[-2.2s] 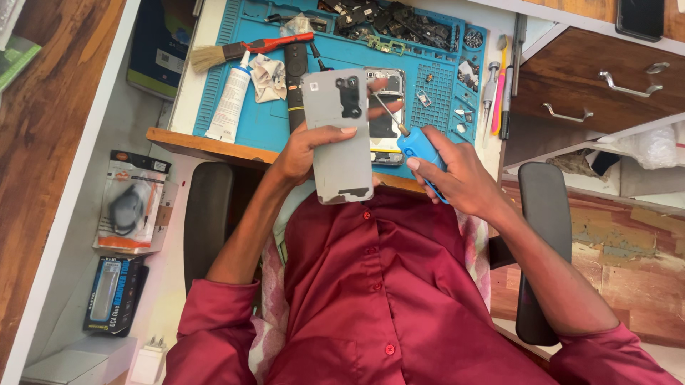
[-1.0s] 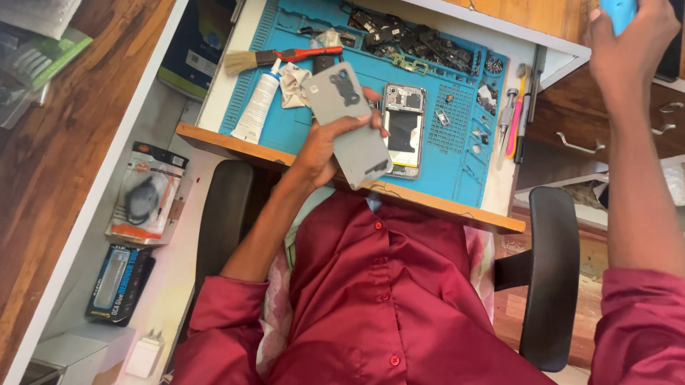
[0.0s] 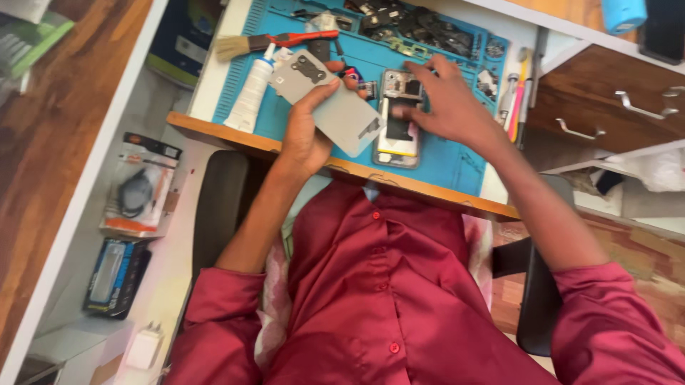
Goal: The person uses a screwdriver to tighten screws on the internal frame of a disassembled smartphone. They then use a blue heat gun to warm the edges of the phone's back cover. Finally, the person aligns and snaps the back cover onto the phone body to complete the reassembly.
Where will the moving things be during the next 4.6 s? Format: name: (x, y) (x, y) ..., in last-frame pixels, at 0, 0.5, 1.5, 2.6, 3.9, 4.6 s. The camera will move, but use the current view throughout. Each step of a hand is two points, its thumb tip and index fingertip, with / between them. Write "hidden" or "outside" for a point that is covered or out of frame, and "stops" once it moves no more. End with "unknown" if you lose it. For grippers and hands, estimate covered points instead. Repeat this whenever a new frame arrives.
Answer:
smartphone body with open back: (399, 119) (413, 119) (419, 122) (418, 121) (434, 106) (435, 107)
right hand: (397, 111)/(411, 61) (433, 93)/(428, 68) (431, 142)/(451, 50) (421, 119)/(461, 48) (434, 110)/(472, 52) (439, 102)/(463, 63)

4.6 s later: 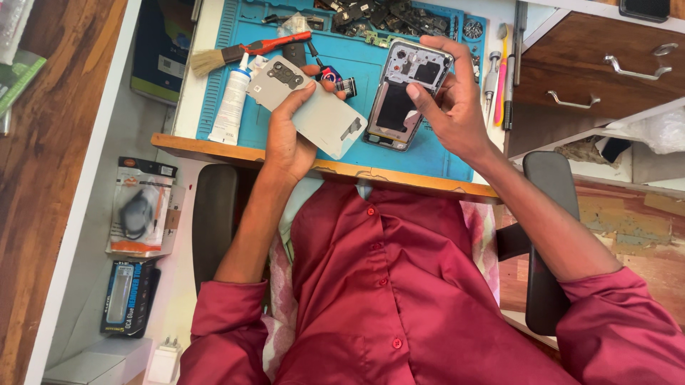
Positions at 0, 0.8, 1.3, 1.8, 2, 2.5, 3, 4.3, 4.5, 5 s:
grey phone back cover: (307, 107) (309, 106) (310, 106) (313, 107) (313, 106) (314, 107) (314, 106) (359, 137) (360, 138) (357, 144)
smartphone body with open back: (408, 95) (409, 96) (411, 96) (419, 95) (449, 95) (460, 95) (472, 86) (449, 108) (440, 117) (435, 131)
left hand: (311, 86)/(316, 70) (313, 86)/(318, 69) (314, 86)/(319, 69) (318, 86)/(322, 70) (317, 86)/(322, 71) (318, 87)/(322, 71) (317, 87)/(323, 71) (372, 126)/(356, 82) (373, 128)/(360, 92) (364, 109)/(369, 94)
right hand: (409, 90)/(428, 46) (404, 98)/(432, 42) (405, 99)/(435, 42) (452, 63)/(412, 62) (466, 66)/(407, 66) (481, 83)/(406, 57) (499, 64)/(425, 52) (481, 105)/(396, 62) (462, 120)/(384, 72) (456, 112)/(380, 114)

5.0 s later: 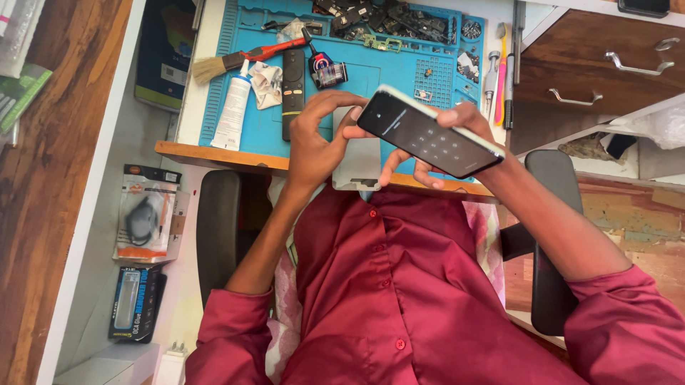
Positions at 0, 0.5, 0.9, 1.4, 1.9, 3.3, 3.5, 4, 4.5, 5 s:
smartphone body with open back: (429, 133) (408, 145) (357, 111) (351, 111) (357, 112) (359, 112) (357, 112) (361, 110) (369, 106) (359, 108)
left hand: (359, 113)/(363, 98) (364, 125)/(367, 108) (316, 102)/(296, 80) (310, 104)/(293, 91) (330, 112)/(298, 84) (326, 109)/(296, 77) (323, 109)/(294, 77) (326, 109)/(301, 82) (332, 111)/(325, 90) (326, 116)/(318, 108)
right hand: (449, 113)/(374, 118) (427, 79)/(365, 134) (437, 101)/(381, 102) (406, 109)/(391, 98) (410, 111)/(401, 104) (433, 96)/(439, 89) (453, 96)/(449, 87) (411, 109)/(410, 84) (420, 108)/(424, 96) (399, 112)/(400, 97)

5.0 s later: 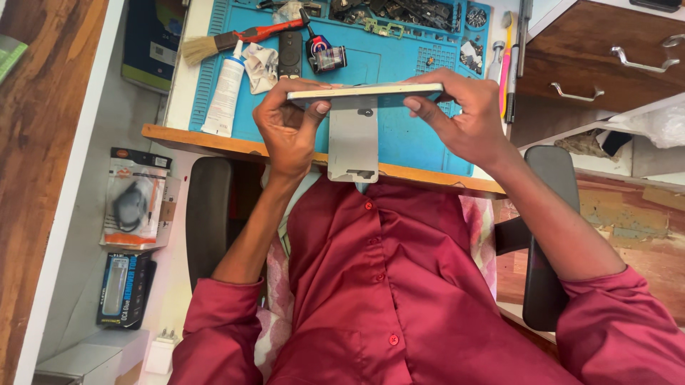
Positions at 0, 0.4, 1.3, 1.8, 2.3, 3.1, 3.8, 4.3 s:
smartphone body with open back: (365, 94) (367, 96) (342, 101) (339, 107) (341, 106) (338, 113) (349, 85) (345, 91)
left hand: (330, 101)/(322, 93) (337, 104)/(330, 96) (306, 89)/(306, 78) (299, 84)/(302, 75) (302, 87)/(304, 78) (307, 93)/(308, 89) (323, 107)/(302, 47) (342, 120)/(304, 52)
right hand: (406, 101)/(408, 84) (405, 98)/(404, 58) (383, 124)/(379, 90) (377, 130)/(374, 97) (379, 130)/(376, 96) (376, 139)/(363, 93) (388, 114)/(381, 65) (382, 113)/(368, 65)

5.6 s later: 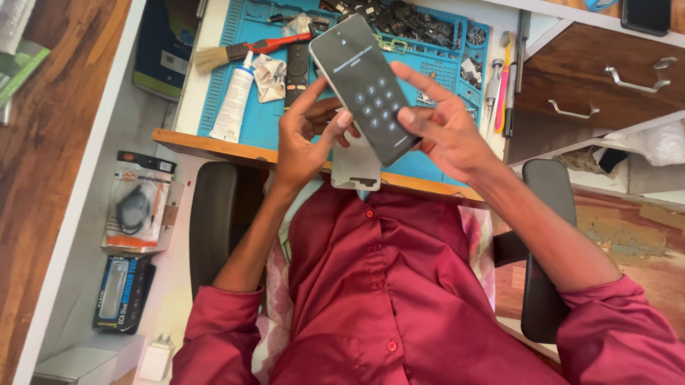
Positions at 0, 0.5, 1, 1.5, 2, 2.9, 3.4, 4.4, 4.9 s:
grey phone back cover: (355, 152) (363, 143) (352, 128) (289, 68) (304, 87) (295, 89) (273, 75) (343, 135) (359, 140)
smartphone body with open back: (365, 90) (423, 60) (402, 79) (382, 97) (380, 111) stops
small black and red glue tube: (334, 63) (334, 63) (334, 63) (334, 63) (334, 63) (334, 63) (333, 66) (367, 100) (389, 126)
left hand: (348, 117)/(334, 72) (370, 134)/(363, 101) (350, 119)/(338, 88) (274, 82)/(266, 57) (292, 85)/(276, 48) (283, 82)/(241, 43) (265, 79)/(260, 33) (355, 120)/(363, 120) (372, 127)/(384, 121)
right hand: (408, 113)/(398, 69) (431, 84)/(458, 31) (418, 99)/(427, 49) (433, 101)/(407, 93) (412, 134)/(397, 107) (435, 82)/(442, 52) (348, 77)/(357, 46) (395, 124)/(379, 111) (400, 119)/(401, 99)

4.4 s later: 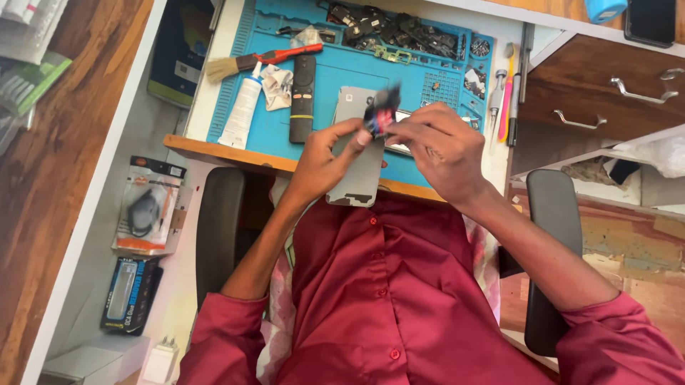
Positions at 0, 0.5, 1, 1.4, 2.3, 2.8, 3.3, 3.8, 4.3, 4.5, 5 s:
grey phone back cover: (358, 150) (371, 154) (362, 143) (343, 133) (359, 145) (329, 127) (292, 86) (295, 100) (338, 142) (374, 174) (385, 196)
small black and red glue tube: (381, 114) (402, 141) (396, 129) (380, 131) (399, 137) (427, 118) (456, 90) (390, 142) (430, 107) (417, 127) (388, 162)
left hand: (367, 131)/(375, 131) (383, 139)/(395, 134) (383, 146)/(377, 124) (368, 137)/(362, 126) (385, 150)/(374, 135) (338, 116)/(334, 106) (322, 109)/(306, 75) (313, 99)/(249, 48) (355, 140)/(333, 87) (392, 175)/(363, 109) (401, 195)/(393, 146)
right hand: (407, 137)/(391, 124) (412, 133)/(414, 114) (399, 137)/(396, 132) (397, 150)/(377, 142) (408, 130)/(402, 126) (432, 112)/(427, 107) (462, 84)/(451, 88) (395, 134)/(395, 133) (430, 115)/(420, 95) (415, 132)/(404, 106) (397, 164)/(377, 141)

